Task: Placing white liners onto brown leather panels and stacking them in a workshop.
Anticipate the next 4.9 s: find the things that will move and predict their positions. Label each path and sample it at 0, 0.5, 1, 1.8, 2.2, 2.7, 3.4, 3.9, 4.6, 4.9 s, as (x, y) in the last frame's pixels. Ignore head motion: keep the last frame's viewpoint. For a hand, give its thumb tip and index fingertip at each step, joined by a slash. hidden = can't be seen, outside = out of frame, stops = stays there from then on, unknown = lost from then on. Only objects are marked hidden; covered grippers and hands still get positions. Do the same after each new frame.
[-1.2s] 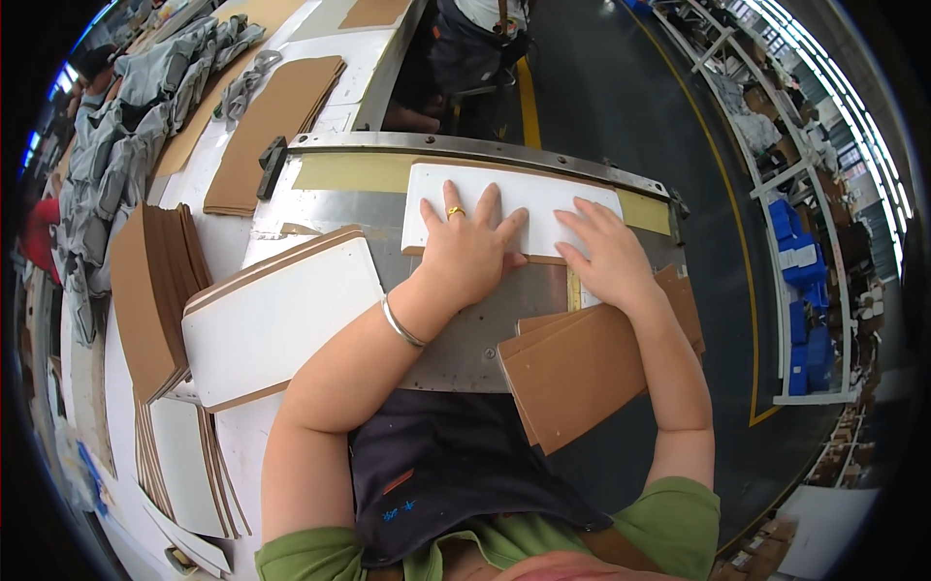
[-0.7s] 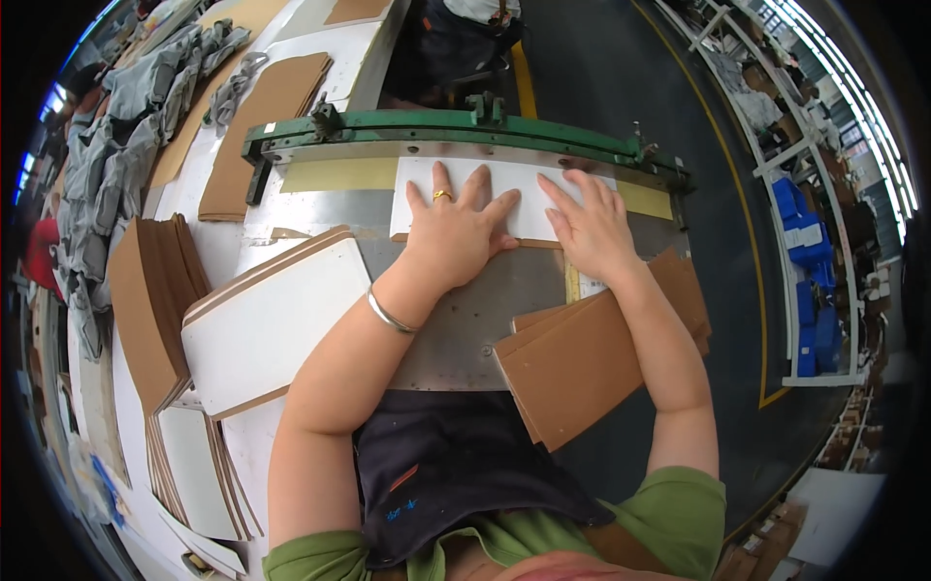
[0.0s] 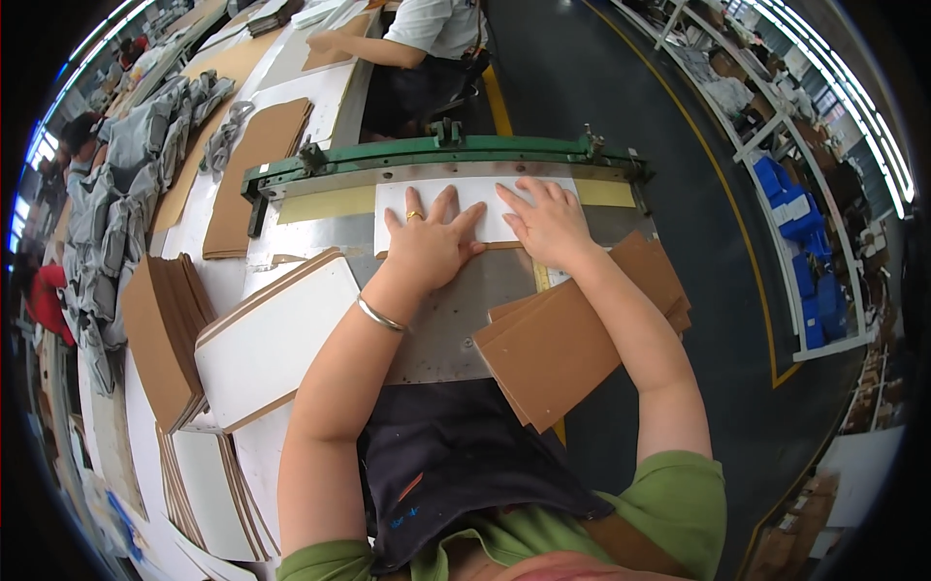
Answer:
brown leather panel with white liner: (477, 212) (480, 221) (471, 198) (568, 324) stops
brown leather panel with white liner: (279, 340) (279, 340) (282, 337) (464, 190) (479, 211) (478, 214) (485, 231) (479, 222) (468, 211) (468, 216)
left hand: (480, 246)/(479, 205) (427, 329)/(426, 258) (285, 392)/(280, 342) (440, 239)/(450, 188) (467, 259)/(469, 214) (461, 253)/(468, 208) (478, 281)/(482, 224) (487, 275)/(487, 224) (465, 250)/(467, 204) (465, 250)/(465, 206)
right hand: (509, 219)/(502, 191) (491, 222)/(488, 174) (509, 193)/(510, 161) (512, 305)/(499, 286) (512, 234)/(505, 202) (507, 227)/(497, 195) (493, 211)/(493, 184) (520, 270)/(513, 253) (507, 217)/(497, 186) (508, 213)/(497, 185)

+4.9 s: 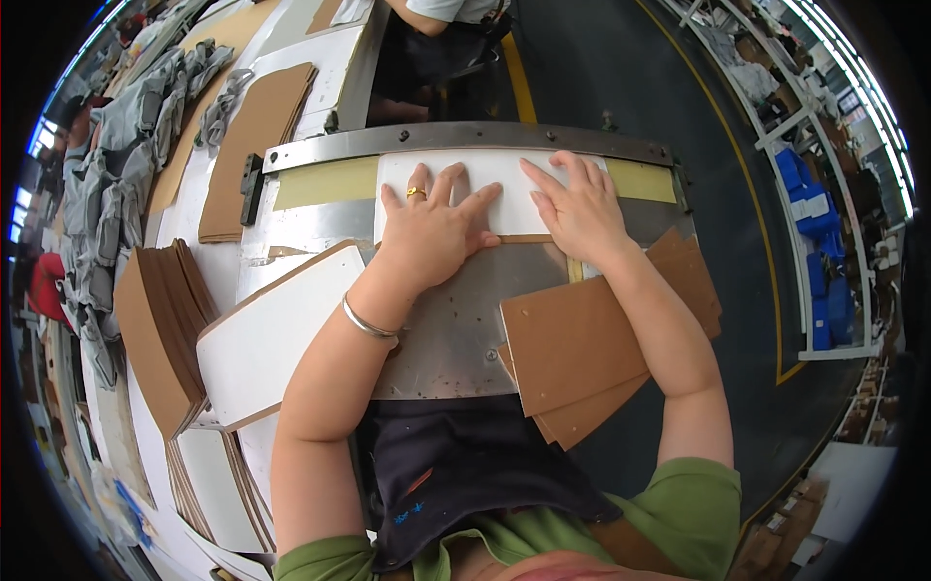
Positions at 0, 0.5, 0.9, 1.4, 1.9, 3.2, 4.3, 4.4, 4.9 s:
brown leather panel with white liner: (493, 198) (495, 212) (494, 233) (624, 339) (590, 346) stops
brown leather panel with white liner: (282, 334) (282, 334) (293, 337) (237, 160) (486, 204) (539, 101) (497, 199) (504, 195) (492, 199)
left hand: (489, 239)/(491, 188) (470, 272)/(478, 213) (299, 410)/(289, 348) (234, 226)/(231, 160) (512, 256)/(512, 201) (534, 214)/(525, 138) (496, 248)/(484, 190) (521, 253)/(516, 190) (517, 244)/(496, 181)
right hand: (539, 197)/(527, 165) (515, 195)/(518, 156) (513, 215)/(514, 175) (651, 375)/(645, 368) (543, 216)/(540, 176) (596, 96)/(592, 64) (536, 220)/(533, 177) (541, 218)/(540, 177) (527, 211)/(525, 171)

